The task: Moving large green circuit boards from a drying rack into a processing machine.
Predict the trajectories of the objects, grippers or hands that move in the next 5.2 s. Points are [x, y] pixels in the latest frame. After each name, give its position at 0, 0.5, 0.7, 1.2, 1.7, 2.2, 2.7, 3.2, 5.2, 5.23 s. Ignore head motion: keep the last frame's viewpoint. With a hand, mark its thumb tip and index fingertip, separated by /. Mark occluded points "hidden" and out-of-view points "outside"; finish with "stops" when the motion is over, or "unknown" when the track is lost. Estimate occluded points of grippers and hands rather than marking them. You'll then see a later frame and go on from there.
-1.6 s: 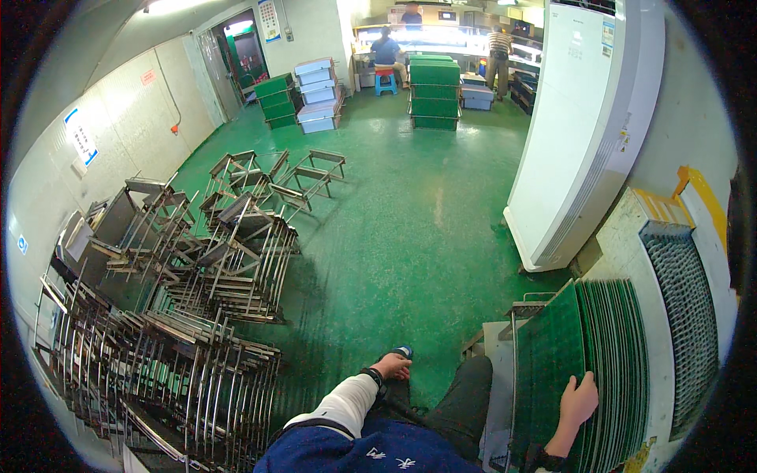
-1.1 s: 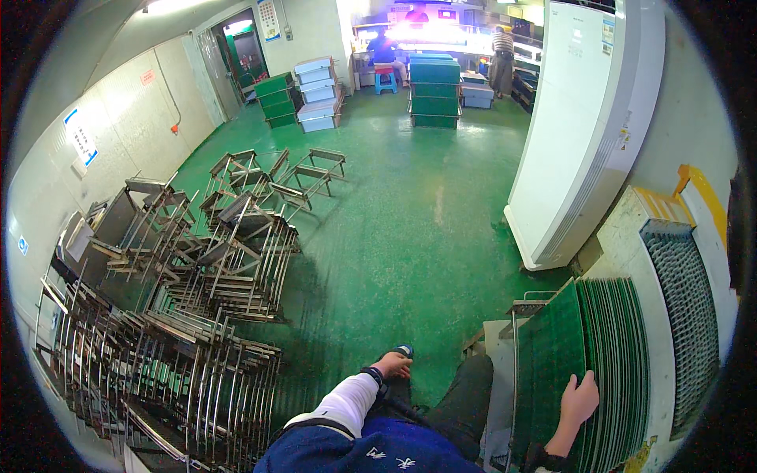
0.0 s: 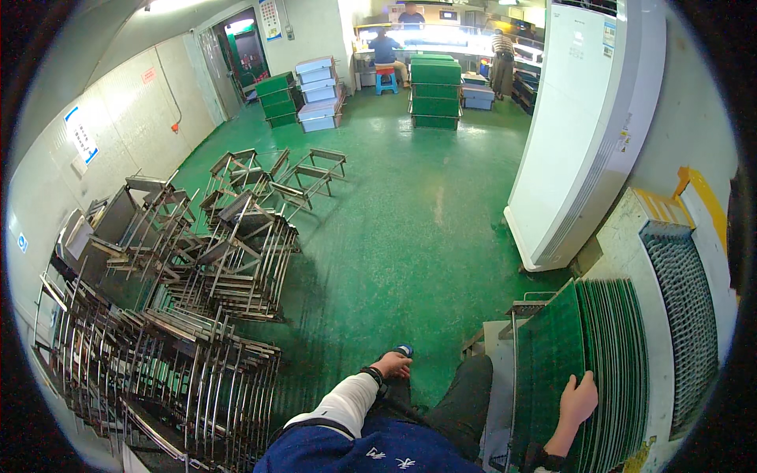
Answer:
large green circuit board: [550, 371] [550, 371] [550, 371] [550, 371] [550, 371] [550, 371] [550, 370] [564, 372] [698, 325] [698, 325]
right hand: [576, 378]/[587, 378] [576, 378]/[587, 378] [577, 378]/[587, 378] [576, 378]/[588, 377] [577, 378]/[589, 376] [577, 378]/[588, 377] [577, 378]/[588, 375] [568, 380]/[574, 385] [675, 354]/[664, 361] [675, 352]/[665, 359]

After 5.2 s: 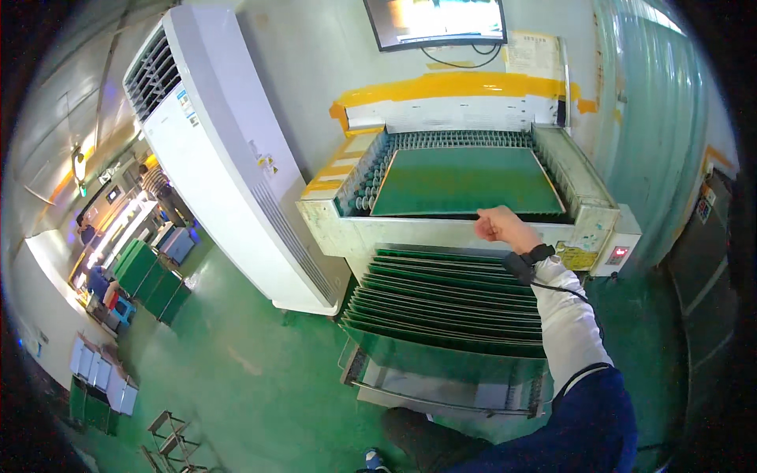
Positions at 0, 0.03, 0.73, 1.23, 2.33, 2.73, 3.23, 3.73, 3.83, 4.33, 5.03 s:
large green circuit board: [466, 181] [466, 182] [461, 165] [457, 156] [446, 169] stops
large green circuit board: [444, 359] [444, 359] [444, 359] [444, 359] [444, 359] [431, 348] [430, 352] [428, 337] [431, 326] [440, 216] [455, 222]
right hand: [480, 213]/[480, 227] [478, 212]/[479, 226] [461, 202]/[468, 194] [458, 192]/[466, 179] [452, 373]/[444, 350] [457, 357]/[457, 342] [453, 351]/[457, 338] [470, 324]/[478, 309] [484, 309]/[487, 293] [530, 227]/[522, 217] [474, 240]/[470, 244]

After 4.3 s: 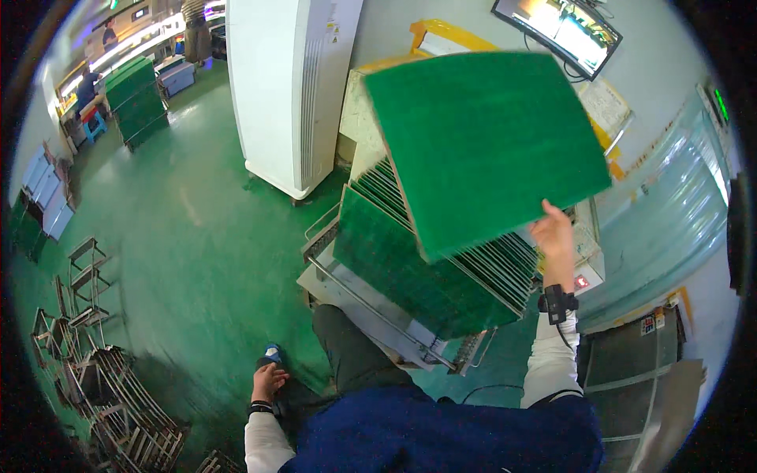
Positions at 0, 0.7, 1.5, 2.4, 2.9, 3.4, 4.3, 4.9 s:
large green circuit board: [485, 148] [486, 163] [486, 155] [513, 148] stops
right hand: [547, 200]/[543, 192] [488, 188]/[481, 190] [482, 182]/[471, 186] [434, 267]/[434, 249] [428, 295]/[428, 272] [432, 268]/[438, 253] [429, 270]/[439, 269] [429, 269]/[438, 267]

